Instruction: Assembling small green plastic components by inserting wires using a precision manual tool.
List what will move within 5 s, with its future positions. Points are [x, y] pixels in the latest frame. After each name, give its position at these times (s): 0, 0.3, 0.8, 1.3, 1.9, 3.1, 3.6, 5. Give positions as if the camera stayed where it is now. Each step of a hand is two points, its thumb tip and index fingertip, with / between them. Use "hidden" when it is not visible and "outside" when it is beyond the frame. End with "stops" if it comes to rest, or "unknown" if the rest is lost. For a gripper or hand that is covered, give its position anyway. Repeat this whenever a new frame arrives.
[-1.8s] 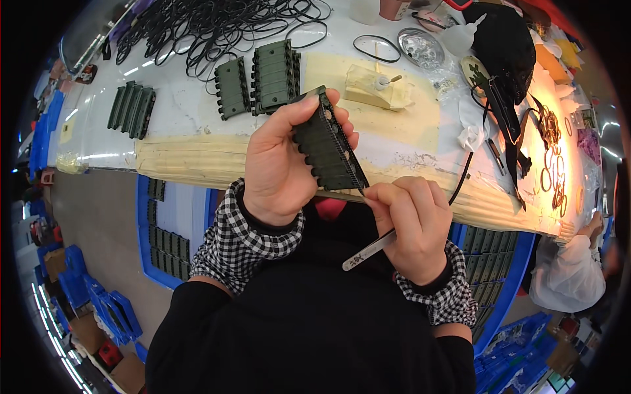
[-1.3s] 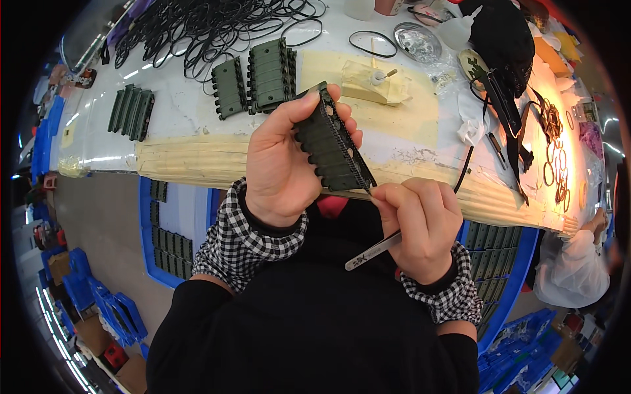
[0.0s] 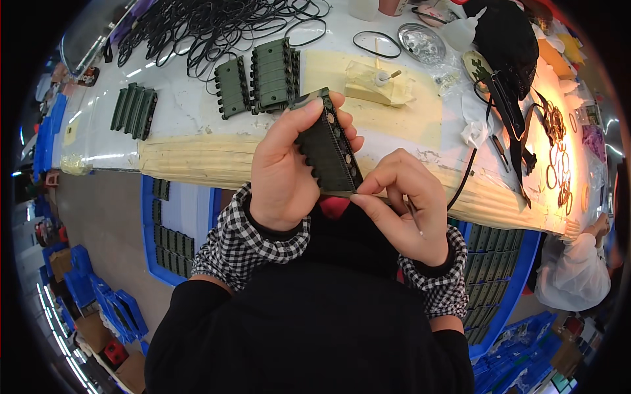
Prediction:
green toy tank chassis: [326, 146] [330, 143] [325, 147] [316, 149] [303, 147] [321, 155] [311, 152] [326, 168]
metal tweezers: [414, 215] [416, 218] [393, 233] [390, 229] [372, 242] [379, 231] [380, 219] [410, 181]
black rubber track loop: [341, 143] [338, 142] [327, 148] [318, 154] [308, 158] [322, 157] [325, 157] [330, 172]
left hand: [301, 100]/[334, 94] [299, 100]/[326, 92] [282, 108]/[310, 101] [271, 125]/[299, 117] [261, 129]/[292, 117] [277, 125]/[303, 118] [294, 131]/[317, 128] [301, 134]/[328, 143]
right hand: [357, 199]/[367, 185] [356, 201]/[370, 176] [342, 199]/[370, 178] [338, 201]/[363, 175] [346, 190]/[357, 186] [338, 198]/[365, 181] [344, 192]/[363, 173] [372, 175]/[381, 143]

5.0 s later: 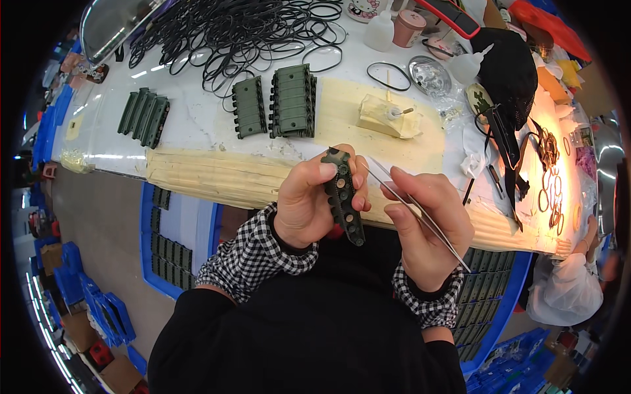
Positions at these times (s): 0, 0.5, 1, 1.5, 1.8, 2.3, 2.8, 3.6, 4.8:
green toy tank chassis: [342, 195] [345, 198] [350, 199] [335, 183] [339, 190] [349, 182] [350, 187] [354, 203] [356, 184]
metal tweezers: [418, 212] [413, 220] [421, 216] [434, 222] [417, 199] [453, 196] [462, 175] [436, 175] [440, 145]
black rubber track loop: [345, 199] [348, 202] [354, 203] [357, 196] [358, 192] [360, 186] [353, 189] [357, 205] [358, 186]
needle glue applicator: [405, 112] [405, 112] [405, 112] [405, 112] [405, 112] [405, 112] [423, 114] [390, 155] [394, 133]
left hand: [322, 162]/[345, 172] [325, 168]/[346, 177] [334, 172]/[354, 178] [357, 194]/[352, 179] [356, 201]/[350, 180] [350, 165]/[359, 162] [337, 147]/[356, 155] [339, 161]/[388, 156] [342, 141]/[371, 147]
right hand: [385, 205]/[395, 177] [376, 206]/[375, 185] [392, 203]/[386, 187] [404, 215]/[403, 194] [376, 199]/[383, 179] [425, 148]/[424, 140] [431, 120]/[437, 114] [415, 145]/[403, 142] [420, 123]/[408, 124]

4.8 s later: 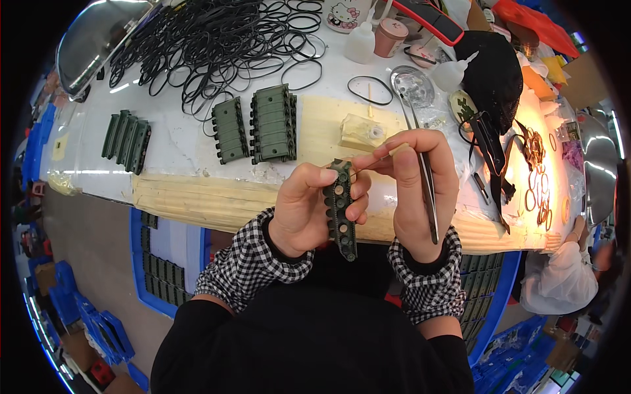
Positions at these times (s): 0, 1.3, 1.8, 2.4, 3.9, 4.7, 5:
green toy tank chassis: [341, 209] [332, 189] [332, 189] [331, 189] [309, 183] [256, 216] [271, 219]
metal tweezers: [424, 169] [427, 187] [423, 193] [454, 175] [409, 159] [398, 224] [352, 251]
black rubber track loop: [343, 211] hidden hidden hidden hidden [258, 218] [273, 221]
needle glue applicator: [377, 163] [378, 181] [375, 180] [404, 139] [383, 129] hidden hidden
left hand: [325, 167]/[355, 169] [347, 198]/[336, 182] [345, 198]/[337, 180] [342, 197]/[336, 182] [328, 192]/[324, 177] [222, 189]/[250, 192] [248, 194]/[266, 194]
right hand: [403, 148]/[392, 147] [396, 169]/[393, 164] [387, 172]/[387, 169] [422, 136]/[422, 136] [392, 130]/[397, 125] [345, 167]/[340, 119] [319, 202]/[336, 194]

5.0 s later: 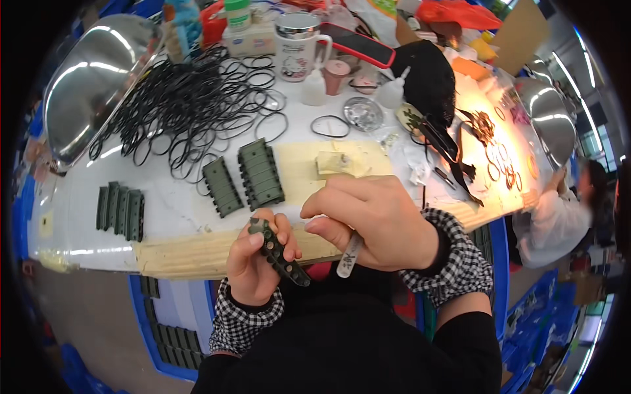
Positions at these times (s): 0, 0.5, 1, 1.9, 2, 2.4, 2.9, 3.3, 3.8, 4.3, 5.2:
green toy tank chassis: [277, 252] [339, 242] [328, 249] [306, 253] [308, 255] [336, 247] [334, 230] [341, 238] [330, 238] [323, 235] [344, 245]
metal tweezers: [351, 252] hidden hidden [408, 322] [461, 311] [436, 326] [430, 182] [417, 183] [421, 234] [399, 223] [420, 203]
black rubber track loop: [279, 253] [341, 243] [330, 250] [339, 251] [340, 251] [344, 252] [341, 235] [345, 245] [335, 243] [328, 241] hidden
black rubber track loop: hidden hidden hidden [377, 270] [384, 244] [451, 237] [381, 201] [368, 204] [352, 217] [341, 207] [373, 207]
left hand: [254, 235]/[267, 234] [328, 226]/[331, 220] [314, 234]/[315, 231] [289, 242]/[297, 234] [294, 238]/[303, 233] [335, 233]/[336, 233] [328, 217]/[334, 215] [329, 225]/[340, 222] [314, 234]/[327, 224] [307, 225]/[318, 216] [361, 251]/[368, 228]
right hand: [316, 223]/[326, 214] [494, 143]/[492, 146] [490, 129]/[493, 131] [410, 262]/[412, 261] [420, 255]/[419, 257] [476, 257]/[473, 259] [398, 189]/[390, 193] [385, 189]/[373, 191] [372, 224]/[376, 202] [359, 228]/[353, 224] [379, 201]/[377, 190]

